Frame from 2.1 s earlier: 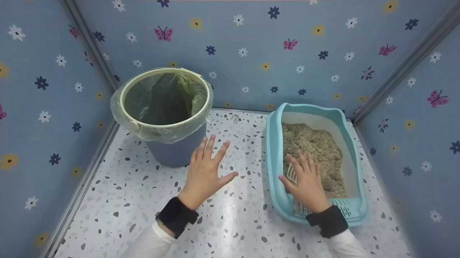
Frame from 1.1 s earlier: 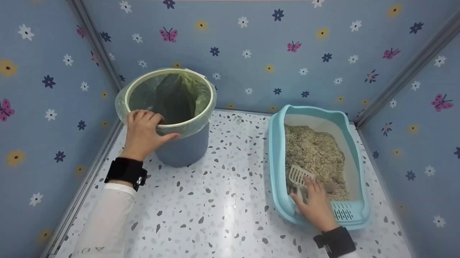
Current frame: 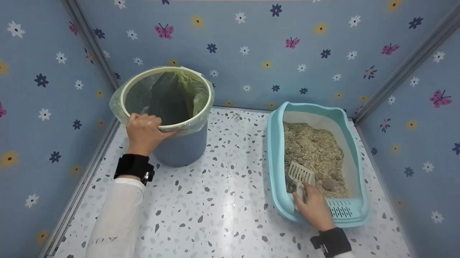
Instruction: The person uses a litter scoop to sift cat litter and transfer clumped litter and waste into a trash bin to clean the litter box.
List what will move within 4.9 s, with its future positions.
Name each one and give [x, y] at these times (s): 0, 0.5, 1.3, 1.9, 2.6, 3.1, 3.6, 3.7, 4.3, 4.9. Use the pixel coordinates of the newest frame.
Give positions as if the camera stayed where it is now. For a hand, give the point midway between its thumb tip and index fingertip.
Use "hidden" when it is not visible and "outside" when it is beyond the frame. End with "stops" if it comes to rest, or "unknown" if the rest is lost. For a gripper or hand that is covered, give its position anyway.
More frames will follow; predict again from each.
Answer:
gray trash bin with green liner: [168, 114] [173, 119] [184, 128] [194, 134] [206, 140] [213, 144] stops
left hand: [163, 129] [168, 135] [180, 148] [191, 156] [204, 165] [212, 171] stops

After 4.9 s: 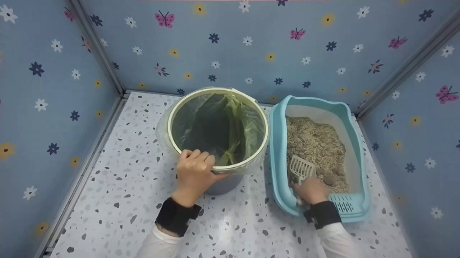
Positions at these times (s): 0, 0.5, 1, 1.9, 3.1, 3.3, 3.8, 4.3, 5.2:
white slotted litter scoop: [303, 171] [304, 167] [324, 154] [351, 173] [343, 179] [341, 180] [329, 179] [319, 174] [308, 160]
right hand: [292, 186] [304, 182] [335, 165] [367, 174] [351, 176] [350, 179] [337, 182] [323, 179] [308, 166]

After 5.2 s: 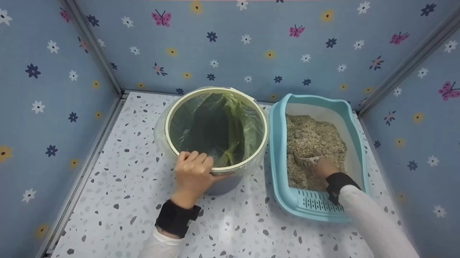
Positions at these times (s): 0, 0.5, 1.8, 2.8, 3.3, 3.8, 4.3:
white slotted litter scoop: [308, 159] [309, 154] [324, 128] [327, 128] [320, 134] [321, 134] [320, 137]
right hand: [309, 165] [309, 167] [322, 147] [325, 146] [325, 149] [325, 149] [320, 151]

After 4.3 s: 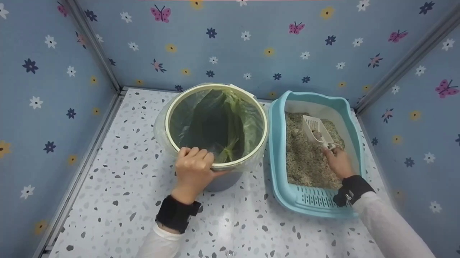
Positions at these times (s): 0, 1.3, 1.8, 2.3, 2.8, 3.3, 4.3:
white slotted litter scoop: [318, 134] [327, 134] [323, 136] [324, 136] [329, 128] [332, 112] [276, 87]
right hand: [319, 148] [333, 148] [331, 150] [327, 151] [333, 144] [341, 130] [299, 102]

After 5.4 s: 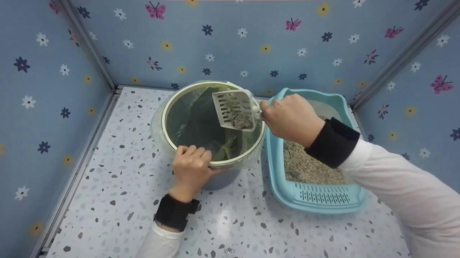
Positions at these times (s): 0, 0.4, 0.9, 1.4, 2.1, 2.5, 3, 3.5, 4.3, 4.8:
white slotted litter scoop: [237, 110] [235, 111] [245, 107] [272, 102] [307, 103] [310, 120] [314, 148] [321, 167] [314, 171] [307, 170]
right hand: [264, 113] [262, 108] [275, 111] [296, 119] [321, 124] [323, 137] [325, 156] [332, 171] [329, 167] [318, 172]

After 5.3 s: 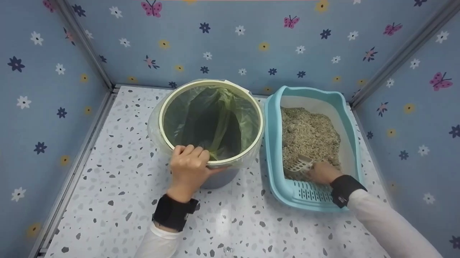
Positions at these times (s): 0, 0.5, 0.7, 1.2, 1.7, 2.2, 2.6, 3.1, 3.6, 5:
white slotted litter scoop: [300, 166] [297, 160] [296, 157] [293, 150] [292, 143] [294, 142] [295, 138] [313, 123] [320, 117] [314, 126]
right hand: [303, 169] [299, 166] [297, 164] [295, 159] [296, 149] [296, 149] [296, 148] [309, 141] [314, 135] [309, 141]

